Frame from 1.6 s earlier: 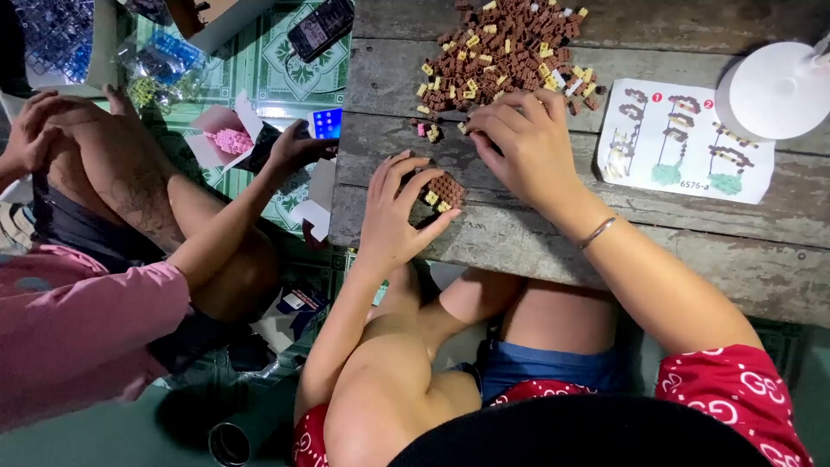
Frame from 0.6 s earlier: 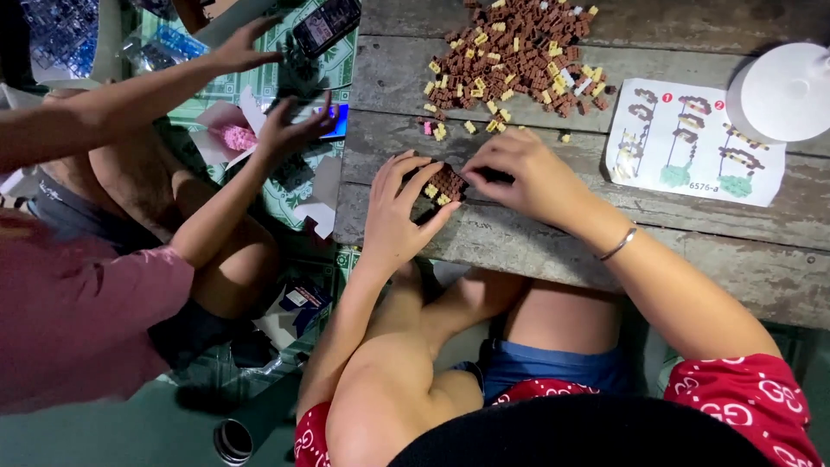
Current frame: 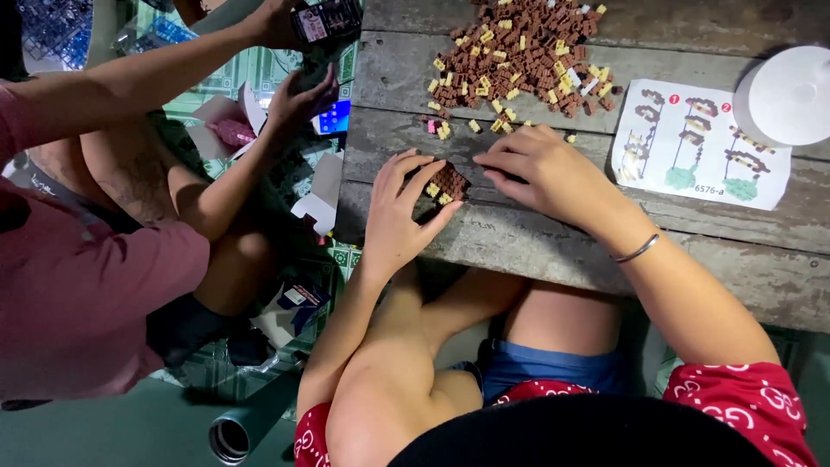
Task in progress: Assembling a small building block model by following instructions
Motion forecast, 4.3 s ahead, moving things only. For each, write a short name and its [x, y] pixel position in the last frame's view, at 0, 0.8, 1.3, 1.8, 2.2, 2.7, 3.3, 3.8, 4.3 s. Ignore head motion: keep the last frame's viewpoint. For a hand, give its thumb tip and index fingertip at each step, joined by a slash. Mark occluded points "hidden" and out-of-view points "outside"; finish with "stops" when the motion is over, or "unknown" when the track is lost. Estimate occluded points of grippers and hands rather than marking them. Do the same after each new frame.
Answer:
left hand: [459, 202]/[445, 164] [458, 199]/[434, 150] [457, 199]/[434, 149] [453, 199]/[435, 152] [454, 198]/[435, 151] [452, 196]/[435, 153] [445, 199]/[439, 156] [449, 198]/[438, 159] [450, 200]/[438, 164]
right hand: [485, 176]/[481, 166] [473, 195]/[466, 187] [471, 196]/[466, 188] [472, 199]/[469, 192] [467, 200]/[467, 194] [461, 198]/[469, 191] [467, 181]/[476, 175] [473, 175]/[476, 168] [472, 184]/[472, 167]

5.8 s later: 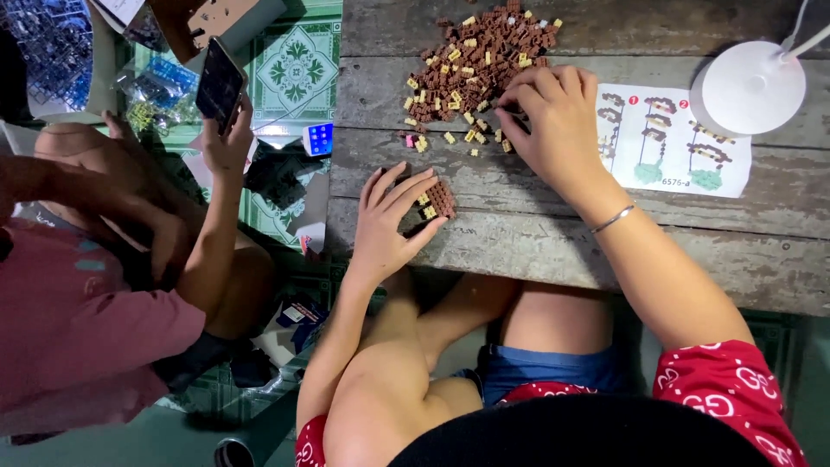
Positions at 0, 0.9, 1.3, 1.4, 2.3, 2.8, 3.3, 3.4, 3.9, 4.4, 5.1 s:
left hand: [444, 218]/[437, 180] [443, 218]/[434, 179] [441, 217]/[424, 180] stops
right hand: [497, 108]/[506, 99] [462, 186]/[454, 175] [460, 187]/[459, 176] [458, 187]/[455, 175] [454, 189]/[452, 181] [451, 190]/[453, 189] [457, 200]/[449, 186] [459, 205]/[449, 187] [394, 139]/[397, 122] [437, 165]/[435, 157] [478, 193]/[473, 184]

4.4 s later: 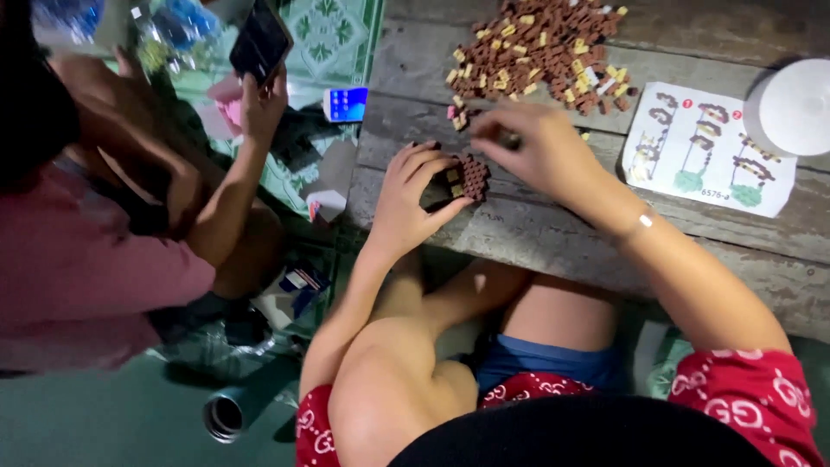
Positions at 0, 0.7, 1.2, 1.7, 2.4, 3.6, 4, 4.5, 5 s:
tiny brown brick: hidden [507, 180] [488, 181] [486, 180] [484, 176] hidden hidden hidden hidden
right hand: [476, 146]/[475, 137] [512, 181]/[508, 171] [495, 181]/[494, 176] [496, 179]/[495, 178] [490, 183]/[493, 185] [493, 178]/[495, 181] [492, 181]/[494, 182] stops

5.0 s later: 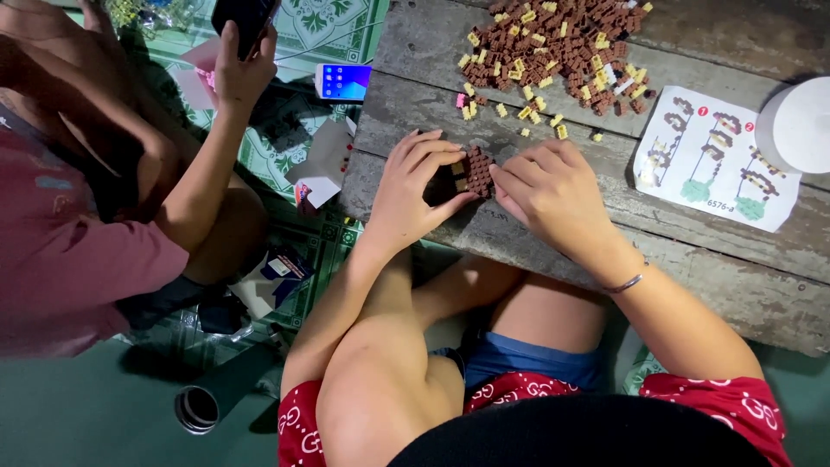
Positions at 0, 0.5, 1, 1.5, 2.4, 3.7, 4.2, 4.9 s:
brown and yellow block model: [473, 173] [473, 172] [474, 173] [474, 173] [471, 170] [437, 146] [433, 135] [433, 135]
left hand: [473, 194]/[464, 158] [473, 196]/[463, 158] [470, 195]/[464, 160] [469, 195]/[464, 159] [469, 194]/[462, 158] [441, 164]/[437, 130] [462, 186]/[472, 173] [478, 179]/[477, 173]
right hand: [495, 179]/[498, 175] [497, 180]/[500, 178] [499, 175]/[500, 174] [499, 177]/[499, 174] [496, 196]/[489, 175] [558, 135]/[550, 117] [498, 184]/[494, 177] [507, 180]/[507, 172]

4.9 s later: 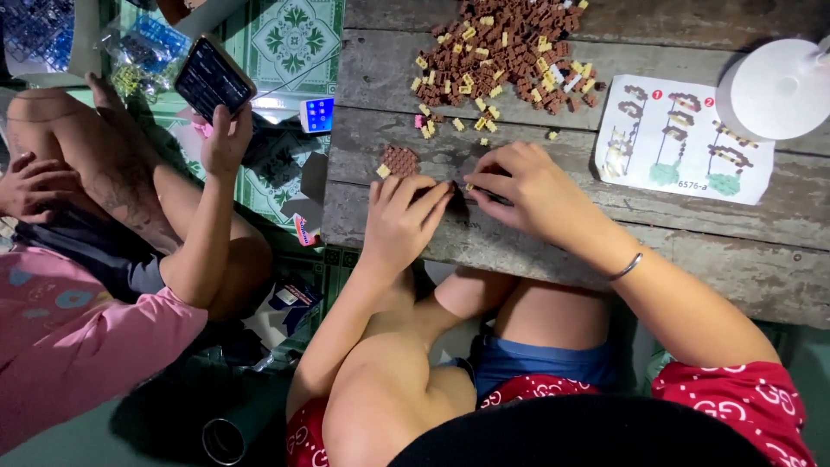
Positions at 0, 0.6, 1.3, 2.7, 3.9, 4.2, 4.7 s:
tiny yellow brick: [469, 188] [476, 169] [476, 172] [451, 187] hidden hidden hidden
left hand: [446, 193]/[444, 188] [440, 181]/[446, 168] [437, 188]/[447, 176] [442, 192]/[438, 190] stops
right hand: [472, 191]/[472, 183] [483, 165]/[480, 155] [478, 179]/[475, 165] [458, 192]/[453, 180] [453, 194]/[453, 191] [459, 196]/[456, 189] [468, 150]/[466, 146]

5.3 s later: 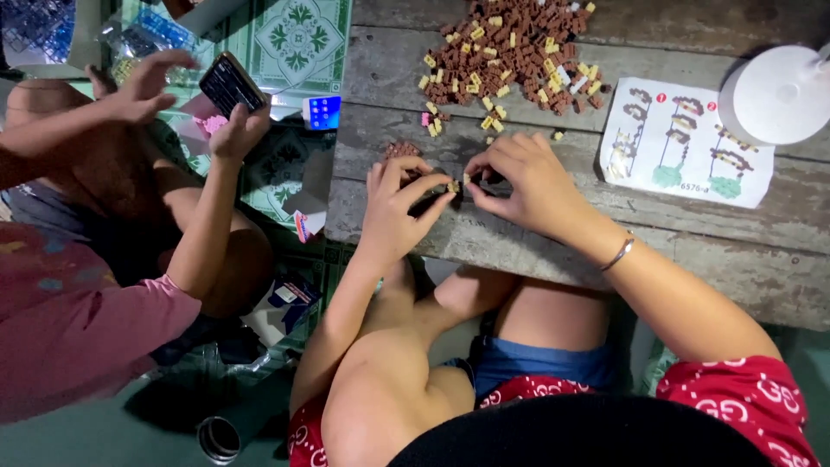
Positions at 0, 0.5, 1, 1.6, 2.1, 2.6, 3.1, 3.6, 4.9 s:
right hand: [471, 185]/[473, 171] [469, 189]/[467, 175] [469, 191]/[467, 177] [468, 190]/[467, 176] [469, 191]/[467, 177] [465, 186]/[468, 177] [461, 186]/[470, 185] [594, 86]/[585, 113] [474, 182]/[468, 172]

